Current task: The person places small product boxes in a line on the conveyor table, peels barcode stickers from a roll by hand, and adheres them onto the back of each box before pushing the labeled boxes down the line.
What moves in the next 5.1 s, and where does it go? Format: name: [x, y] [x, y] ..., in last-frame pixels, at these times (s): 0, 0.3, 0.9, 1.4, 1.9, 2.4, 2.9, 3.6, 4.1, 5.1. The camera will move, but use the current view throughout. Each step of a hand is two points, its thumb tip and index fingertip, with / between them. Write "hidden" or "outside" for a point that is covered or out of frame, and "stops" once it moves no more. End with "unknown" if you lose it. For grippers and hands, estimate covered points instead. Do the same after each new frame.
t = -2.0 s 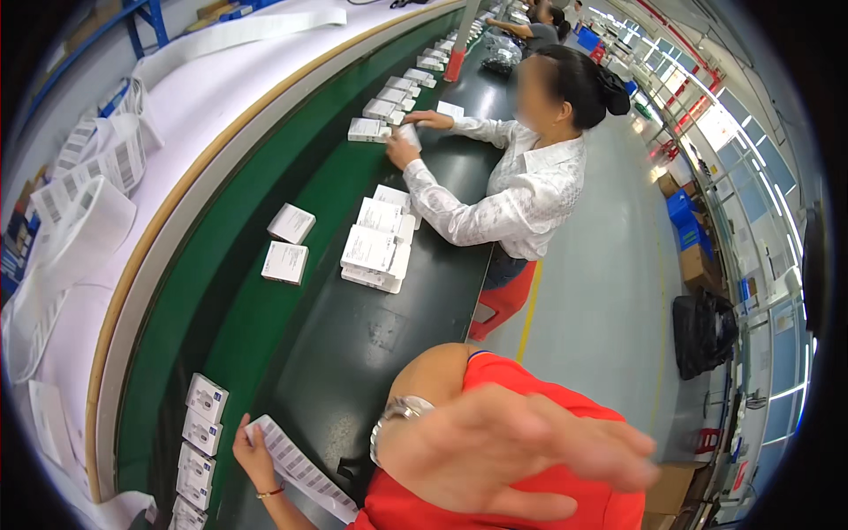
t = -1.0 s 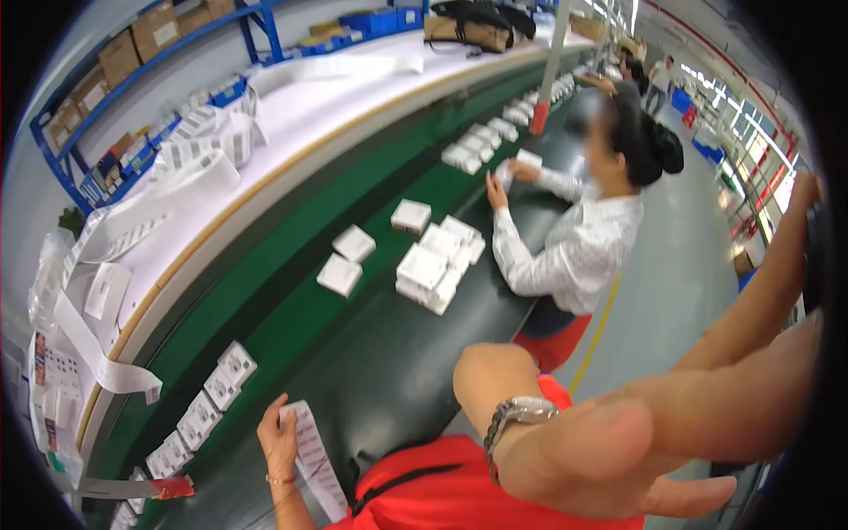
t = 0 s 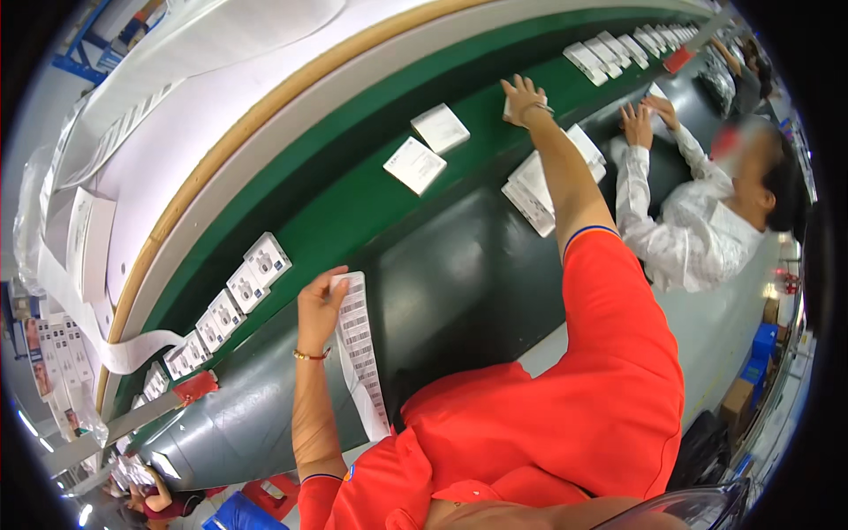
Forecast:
strip of barcode stickers: [360, 355] [411, 312] [396, 312] [428, 345] [413, 377] [390, 393] [324, 457] [288, 472] [319, 423] [392, 351]
small white product box: [415, 164] [415, 164] [377, 194] [406, 268] [414, 253] stops
small white product box: [440, 129] [440, 129] [419, 176] [448, 256] [455, 241] stops
small white product box: [517, 109] [478, 106] [459, 158] [494, 230] stops
barcode sticker: hidden hidden hidden hidden [411, 302] [390, 282] [307, 356] [282, 395] [335, 320] [419, 199]
barcode sticker: hidden hidden hidden hidden hidden hidden [315, 391] [275, 424] [302, 359] [414, 214]
barcode sticker: hidden hidden hidden hidden hidden hidden hidden hidden [316, 384] [409, 255]
left hand: [346, 282]/[347, 273] [429, 221]/[421, 220] [384, 233]/[387, 232] [404, 299]/[397, 297] [412, 346]/[394, 341] [391, 352]/[380, 358] [319, 431]/[305, 415] [267, 442]/[262, 435] [321, 398]/[315, 385] [412, 293]/[398, 296]
right hand: [509, 115]/[505, 82] [466, 118]/[480, 84] [448, 166]/[475, 132] [450, 263]/[457, 229] [421, 297]/[426, 304] [410, 330]/[409, 288] [324, 389]/[319, 358] [288, 426]/[286, 401] [331, 384]/[348, 337] [419, 246]/[427, 212]

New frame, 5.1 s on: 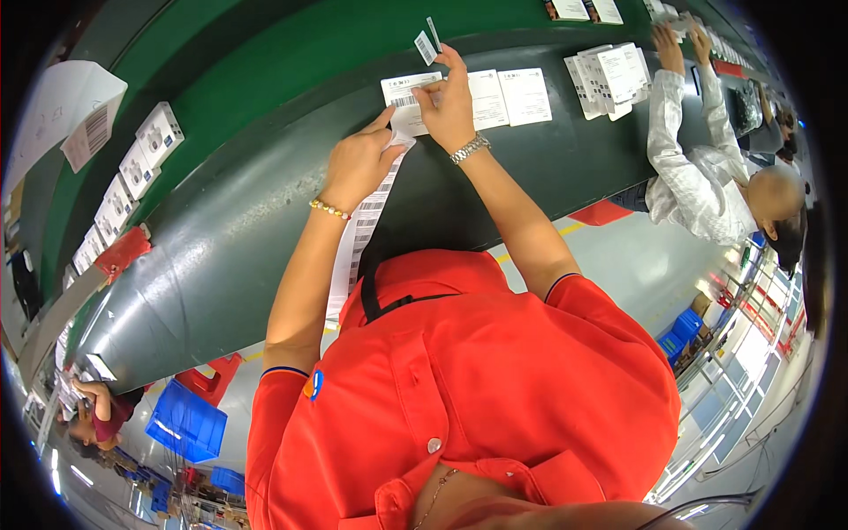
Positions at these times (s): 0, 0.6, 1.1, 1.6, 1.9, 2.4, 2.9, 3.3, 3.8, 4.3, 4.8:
strip of barcode stickers: [362, 225] [376, 219] [410, 207] [436, 197] [448, 194] [433, 202] [371, 192] [318, 172] [469, 106] [430, 180] [430, 222]
small white product box: [411, 101] [411, 101] [411, 101] [411, 101] [411, 101] [411, 101] [370, 76] [292, 48] [260, 72] stops
small white product box: [484, 99] [484, 99] [484, 99] [484, 99] [484, 99] [484, 99] [435, 62] [331, 32] [295, 44] stops
small white product box: [526, 97] [526, 97] [526, 97] [526, 97] [526, 97] [526, 97] [492, 56] [385, 21] [342, 26] stops
small white product box: hidden hidden hidden hidden hidden [529, 8] [529, 8] [529, 8] [507, 6] [459, 115] [469, 114]
small white product box: hidden hidden hidden hidden hidden hidden [581, 7] [581, 7] [559, 6] [522, 111] [519, 111]
small white product box: hidden hidden hidden hidden hidden hidden [621, 11] [621, 11] outside [552, 97] [558, 101]
barcode sticker: [433, 33] [495, 45] [475, 52] [513, 89] [514, 88] [515, 91] hidden hidden hidden hidden hidden
barcode sticker: [425, 48] [469, 76] [465, 91] [470, 93] [470, 93] [470, 93] hidden hidden hidden hidden hidden
left hand: [399, 149]/[378, 151] [417, 148]/[399, 147] [457, 138]/[444, 133] [490, 134]/[477, 128] [503, 130]/[491, 123] [476, 136]/[465, 131] [358, 109]/[355, 102] [286, 54]/[277, 53] [499, 27]/[501, 26] [434, 126]/[438, 123] [434, 152]/[431, 157]
right hand: [418, 91]/[442, 50] [479, 79]/[503, 56] [471, 80]/[488, 62] [528, 78]/[530, 79] [521, 77]/[523, 81] [528, 98]/[548, 73] [497, 64]/[512, 43] outside outside [517, 95]/[547, 87] [448, 175]/[455, 163]

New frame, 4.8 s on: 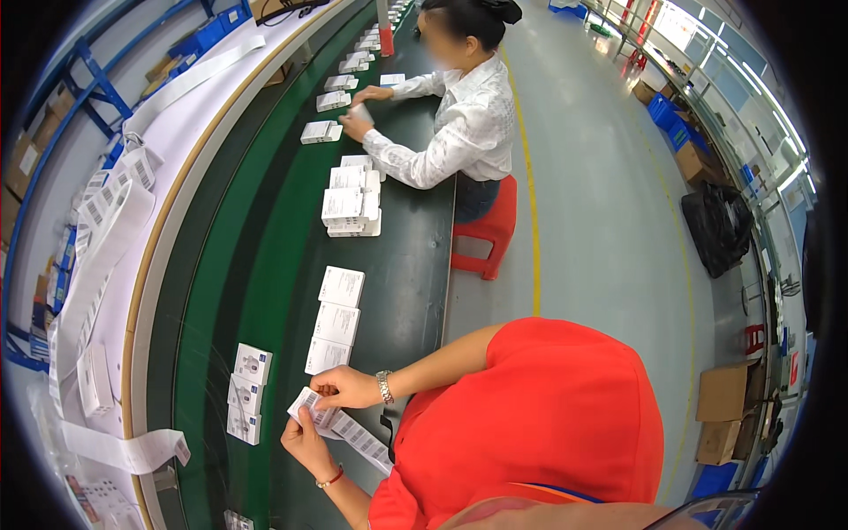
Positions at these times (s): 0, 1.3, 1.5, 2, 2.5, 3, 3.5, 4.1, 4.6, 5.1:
strip of barcode stickers: [351, 432] [355, 451] [356, 454] [354, 408] [378, 441] [381, 437] [385, 406] [361, 373] [379, 368] [382, 364]
small white product box: [342, 286] [342, 286] [342, 286] [342, 286] [342, 286] [342, 286] [342, 286] [342, 286] [342, 286] [349, 267]
barcode sticker: [305, 401] [296, 397] [298, 376] [307, 310] [308, 332] [330, 314] [338, 314] hidden hidden hidden
barcode sticker: hidden [311, 410] [319, 413] [335, 333] [338, 353] stops
barcode sticker: hidden hidden hidden hidden hidden hidden hidden [338, 315] [353, 273] [351, 271]
left hand: [302, 408]/[311, 408] [329, 423]/[319, 418] [333, 426]/[321, 422] [346, 385]/[341, 393] [348, 379]/[344, 385] [354, 371]/[348, 377] [363, 337]/[356, 341] [341, 320]/[340, 327] [366, 299]/[359, 305] [369, 297]/[363, 300]
right hand: [319, 408]/[319, 399] [322, 411]/[311, 387] [324, 408]/[312, 377] [324, 327]/[317, 305] [325, 345]/[317, 326] [331, 307]/[333, 301] [337, 304]/[342, 299] [343, 315]/[347, 318] [346, 261]/[350, 257] [352, 257]/[348, 243]

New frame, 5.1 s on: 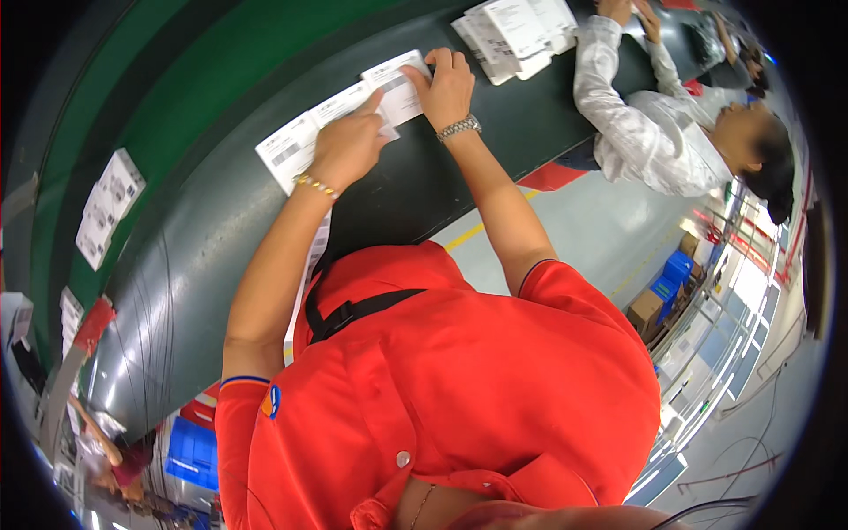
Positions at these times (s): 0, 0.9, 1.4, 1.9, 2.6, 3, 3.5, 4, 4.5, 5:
strip of barcode stickers: [321, 238] [212, 244] [271, 156] [294, 228] [299, 264] [296, 271] [301, 252] [308, 239] [312, 234] [333, 218]
small white product box: [289, 152] [157, 138] [138, 184] stops
small white product box: [344, 113] [192, 98] [157, 146] stops
small white product box: [399, 87] [232, 63] [197, 98] stops
small white product box: hidden outside outside [318, 107] [346, 97] stops
small white product box: hidden outside outside [377, 89] [404, 87] stops
barcode sticker: hidden hidden hidden hidden [324, 137] [310, 116] [335, 104] [348, 59] [348, 58] [401, 78]
barcode sticker: hidden hidden hidden hidden hidden hidden [320, 145] [337, 102] [338, 99] [350, 92]
left hand: [380, 143]/[369, 137] [143, 156]/[151, 162] [282, 36]/[284, 34] [317, 134]/[322, 132] [322, 180]/[315, 169] [312, 177]/[305, 182] [310, 183]/[298, 181] [331, 154]/[315, 157] [338, 147]/[324, 148] [373, 135]/[359, 133]
right hand: [411, 72]/[426, 55] [214, 45]/[243, 35] outside [376, 90]/[407, 63] [331, 144]/[335, 154] [326, 165]/[330, 133] [329, 144]/[351, 110] [346, 93]/[363, 68] [342, 96]/[358, 69] [413, 68]/[419, 71]

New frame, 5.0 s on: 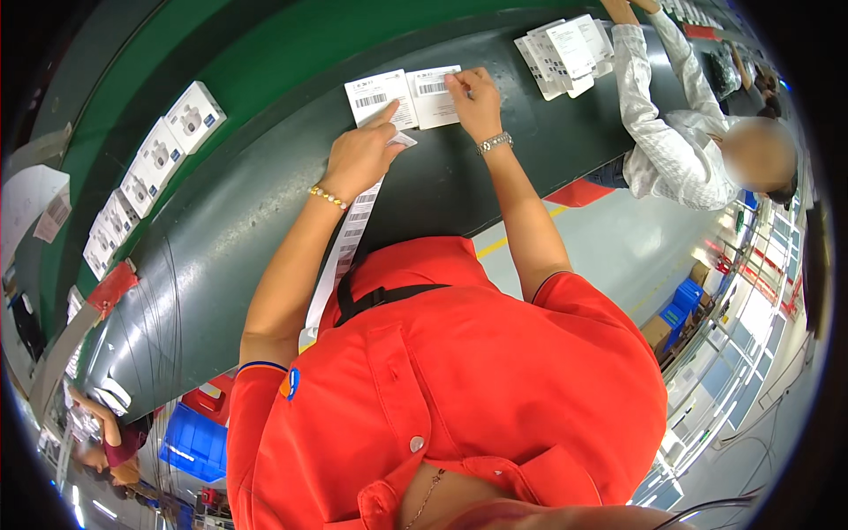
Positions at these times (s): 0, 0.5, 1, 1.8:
strip of barcode stickers: [348, 236] [370, 227] [349, 219] [323, 215]
small white product box: [380, 102] [380, 102] [362, 84] hidden
small white product box: [436, 97] [436, 97] [420, 67] [262, 71]
barcode sticker: [432, 87] [437, 88] [408, 59] hidden
barcode sticker: [371, 99] [371, 99] [351, 75] hidden
left hand: [398, 148]/[383, 144] [425, 139]/[413, 135] [365, 123]/[357, 113] [318, 136]/[311, 143]
right hand: [447, 77]/[452, 81] [448, 84]/[469, 77] [430, 88]/[446, 51] [462, 1]/outside

